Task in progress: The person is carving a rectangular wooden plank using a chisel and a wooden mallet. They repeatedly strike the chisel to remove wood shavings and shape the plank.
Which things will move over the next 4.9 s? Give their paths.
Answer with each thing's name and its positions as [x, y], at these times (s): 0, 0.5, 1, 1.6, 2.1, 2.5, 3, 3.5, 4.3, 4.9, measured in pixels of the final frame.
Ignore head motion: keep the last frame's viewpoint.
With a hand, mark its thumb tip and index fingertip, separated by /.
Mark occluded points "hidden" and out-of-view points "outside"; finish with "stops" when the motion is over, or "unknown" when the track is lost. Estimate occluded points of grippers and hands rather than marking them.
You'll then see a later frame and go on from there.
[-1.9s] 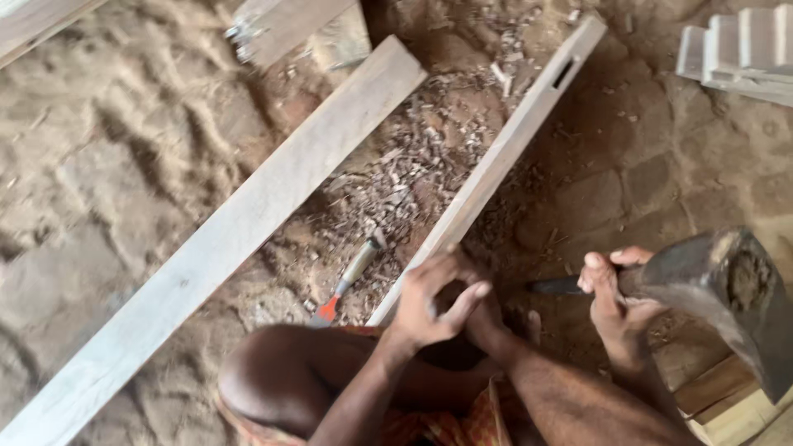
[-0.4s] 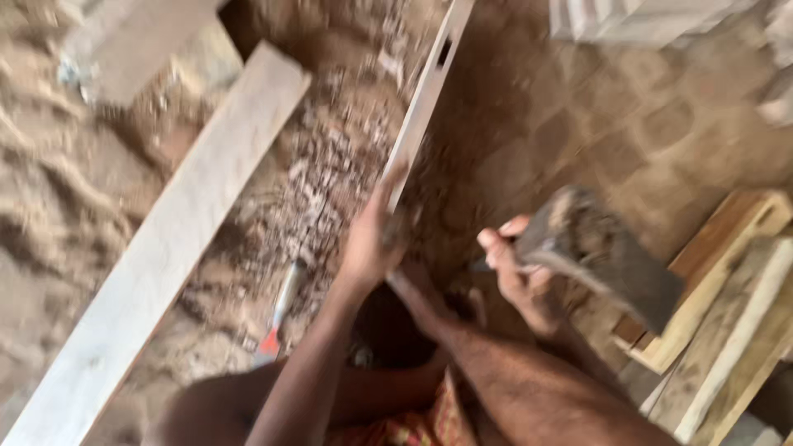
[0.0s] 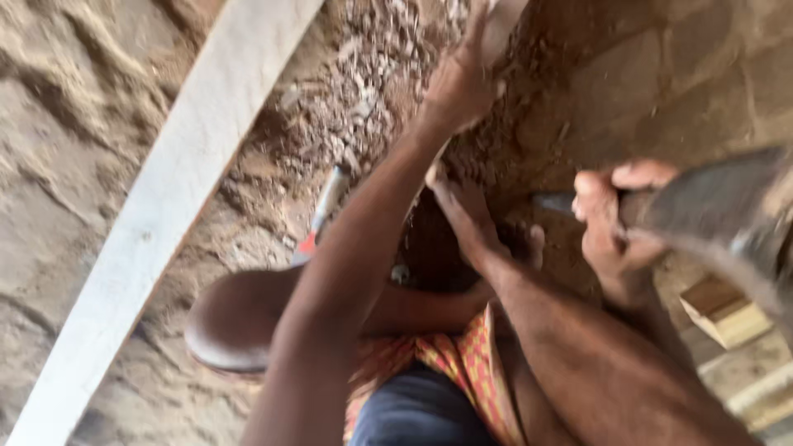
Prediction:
long wooden plank with mortise slots: [493, 43] [430, 124] [441, 115] [437, 122] [444, 113] [434, 119] [337, 181] stops
narrow chisel with wooden handle: [477, 89] [369, 137] [346, 221] [308, 206] [348, 173] [367, 172] [378, 145] [380, 134] [487, 160] [477, 138]
iron-headed adze hammer with dark handle: [694, 213] [683, 203] [712, 228] [768, 186] [767, 175] [711, 185] [782, 216] [745, 232] [707, 288] [718, 283]
left hand: [495, 70]/outside [409, 162]/[388, 137] [414, 221]/[412, 192] [394, 215]/[369, 204] [409, 165]/[394, 158] [411, 164]/[400, 160] [438, 128]/[432, 93] [413, 133]/[373, 88] [531, 192]/[515, 167] [527, 155]/[478, 155]
right hand: [592, 172]/[629, 166] [602, 176]/[640, 169] [638, 191]/[685, 181] [657, 152]/[696, 152] [674, 142]/[705, 148] [648, 147]/[665, 152] [708, 172]/[713, 179] [674, 189]/[655, 200] [639, 272]/[646, 253] [690, 274]/[701, 244]

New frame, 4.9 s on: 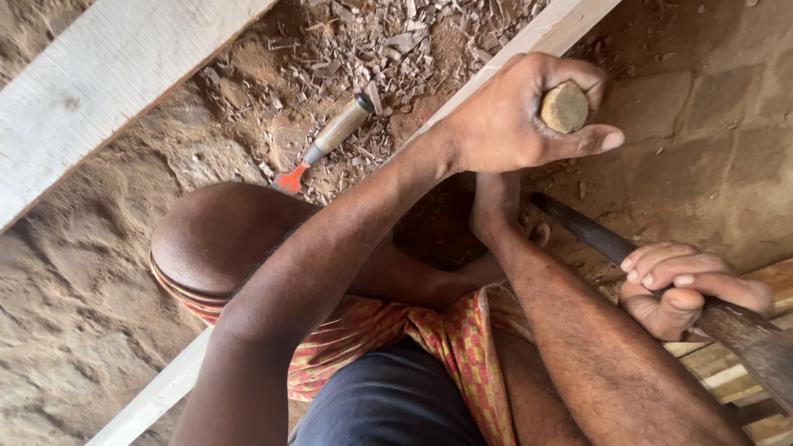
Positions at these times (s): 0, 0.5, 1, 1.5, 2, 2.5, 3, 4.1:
narrow chisel with wooden handle: [563, 109] [571, 96] [589, 109] [561, 137] [528, 136] [563, 131] [546, 138] [488, 172]
iron-headed adze hammer with dark handle: [712, 317] [718, 318] [750, 255] [790, 209] [620, 164] outside outside [724, 223]
left hand: [613, 144]/[555, 129] [621, 133]/[586, 122] [608, 145]/[610, 80] [573, 179]/[584, 133] [545, 181]/[584, 106] [554, 176]/[583, 133] [540, 170]/[563, 136] [553, 170]/[524, 167]
right hand: [693, 303]/[703, 279] [480, 167]/[501, 165] [470, 154]/[491, 150] [476, 159]/[496, 153] [542, 177]/[571, 165] [452, 158]/[475, 145] [728, 187]/[732, 197] [629, 178]/[671, 184]

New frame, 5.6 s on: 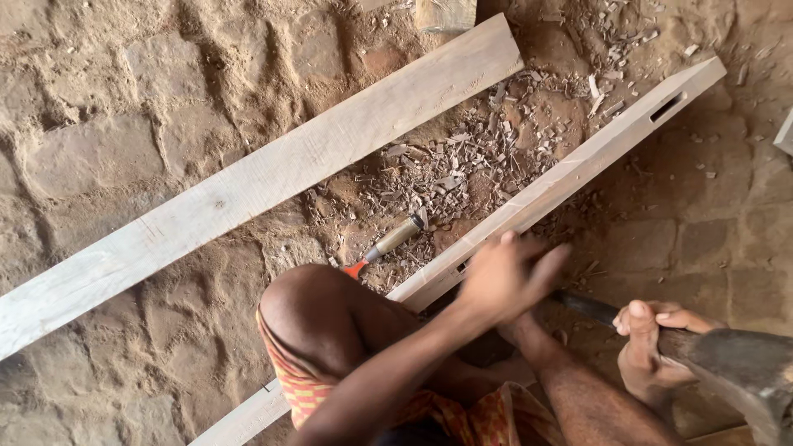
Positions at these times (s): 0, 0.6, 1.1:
narrow chisel with wooden handle: [520, 266] [542, 234] [544, 241]
left hand: [560, 254]/[545, 256] [596, 228]/[572, 223] [541, 244]/[568, 191]

